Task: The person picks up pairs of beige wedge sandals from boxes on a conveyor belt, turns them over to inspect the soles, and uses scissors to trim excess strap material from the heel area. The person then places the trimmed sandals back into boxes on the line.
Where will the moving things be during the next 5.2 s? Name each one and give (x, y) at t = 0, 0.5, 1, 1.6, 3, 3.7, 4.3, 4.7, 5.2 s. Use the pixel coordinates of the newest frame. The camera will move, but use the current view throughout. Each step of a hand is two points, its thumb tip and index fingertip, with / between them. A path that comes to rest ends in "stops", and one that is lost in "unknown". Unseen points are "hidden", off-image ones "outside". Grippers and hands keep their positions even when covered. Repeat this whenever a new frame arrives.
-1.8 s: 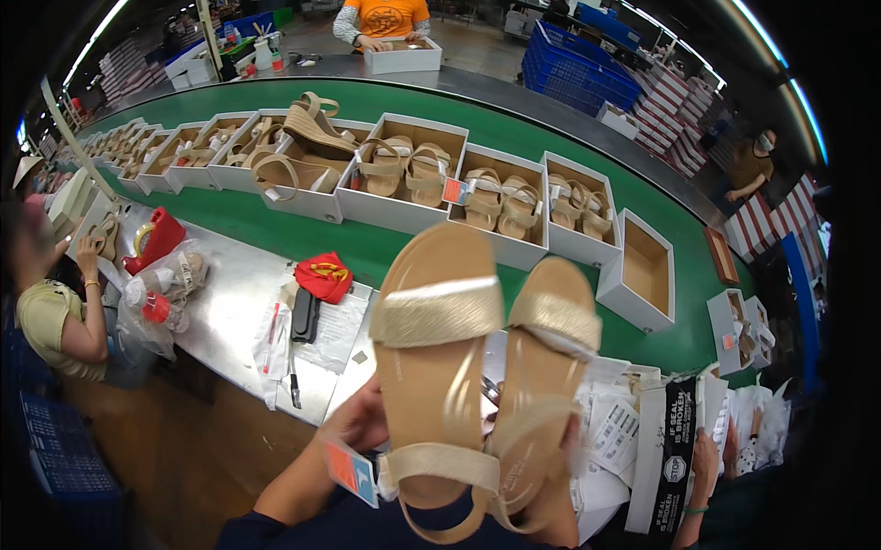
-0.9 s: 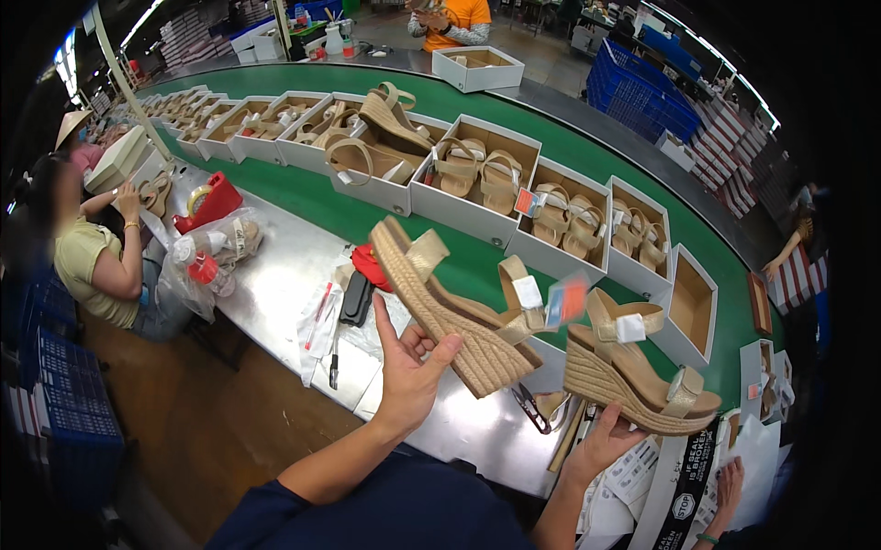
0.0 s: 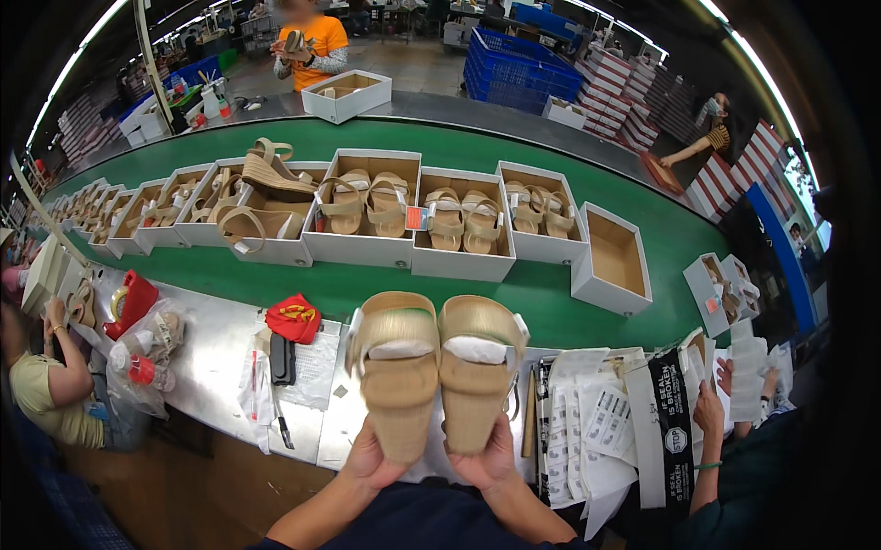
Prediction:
beige wedge sandal with hang tag: (399, 371) (380, 410) (387, 415) (338, 410) (376, 457) (374, 449) (363, 452) (374, 445) (384, 451)
beige wedge sandal: (476, 368) (466, 403) (465, 404) (398, 379) stops
red-handled thread snips: (515, 399) (515, 399) (515, 399) (515, 399) (515, 399) (515, 399) (458, 404) (495, 388) (395, 480)
yellowish rubber cleaning block: hidden hidden hidden (492, 394) (396, 396) (503, 388) (492, 405) stops
left hand: (372, 402)/(400, 377) (380, 419)/(371, 374) (382, 426)/(373, 378) (310, 411)/(347, 401) (395, 471)/(370, 401) (378, 445)/(365, 392) (350, 428)/(352, 390) (374, 442)/(362, 389) (394, 467)/(393, 399)
right hand: (501, 403)/(459, 386) (475, 420)/(490, 367) (469, 430)/(478, 377) (485, 399)/(499, 388) (389, 393)/(394, 340) (497, 391)/(512, 364) (471, 417)/(476, 401) (518, 390)/(508, 365) (417, 471)/(411, 455)

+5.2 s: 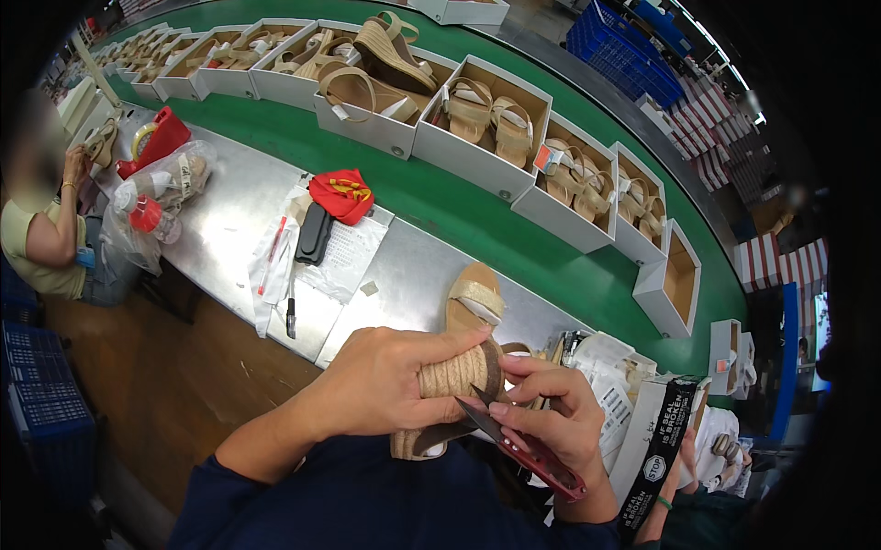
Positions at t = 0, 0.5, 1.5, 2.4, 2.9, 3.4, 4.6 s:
red-handled thread snips: (523, 448) (521, 462) (517, 463) (549, 444) (537, 424) (539, 410) (530, 414)
left hand: (455, 410)/(483, 331) (454, 419)/(483, 345) (459, 419)/(477, 338) (467, 423)/(482, 339) (470, 421)/(469, 331) (472, 421)/(469, 329) (481, 415)/(478, 329)
right hand: (488, 425)/(500, 408) (491, 434)/(502, 426) (480, 435)/(494, 429) (494, 430)/(514, 413) (481, 413)/(515, 399) (488, 414)/(523, 394) (486, 413)/(523, 399)

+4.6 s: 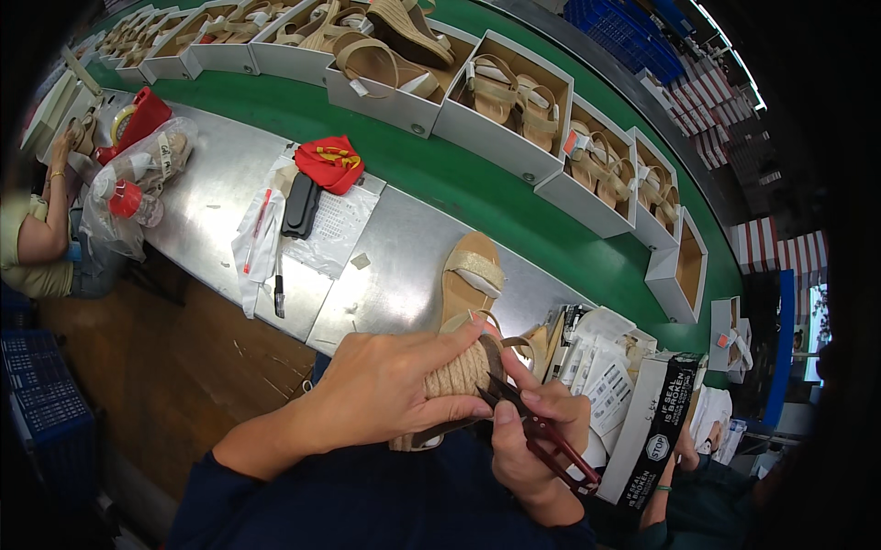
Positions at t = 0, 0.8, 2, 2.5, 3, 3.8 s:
beige wedge sandal with hang tag: (453, 385) (454, 386) (457, 380) (461, 357) (358, 429) (364, 430)
red-handled thread snips: (541, 434) (543, 431) (547, 422) (578, 415) (477, 507) (486, 475)
left hand: (483, 412)/(480, 319) (471, 413)/(479, 321) (477, 404)/(479, 319) (468, 343)/(457, 294) (391, 359)/(375, 384) (400, 360)/(389, 378)
right hand: (489, 410)/(527, 397) (487, 406)/(526, 393) (491, 399)/(532, 386) (529, 418)/(554, 382) (428, 475)/(427, 469) (424, 459)/(436, 448)

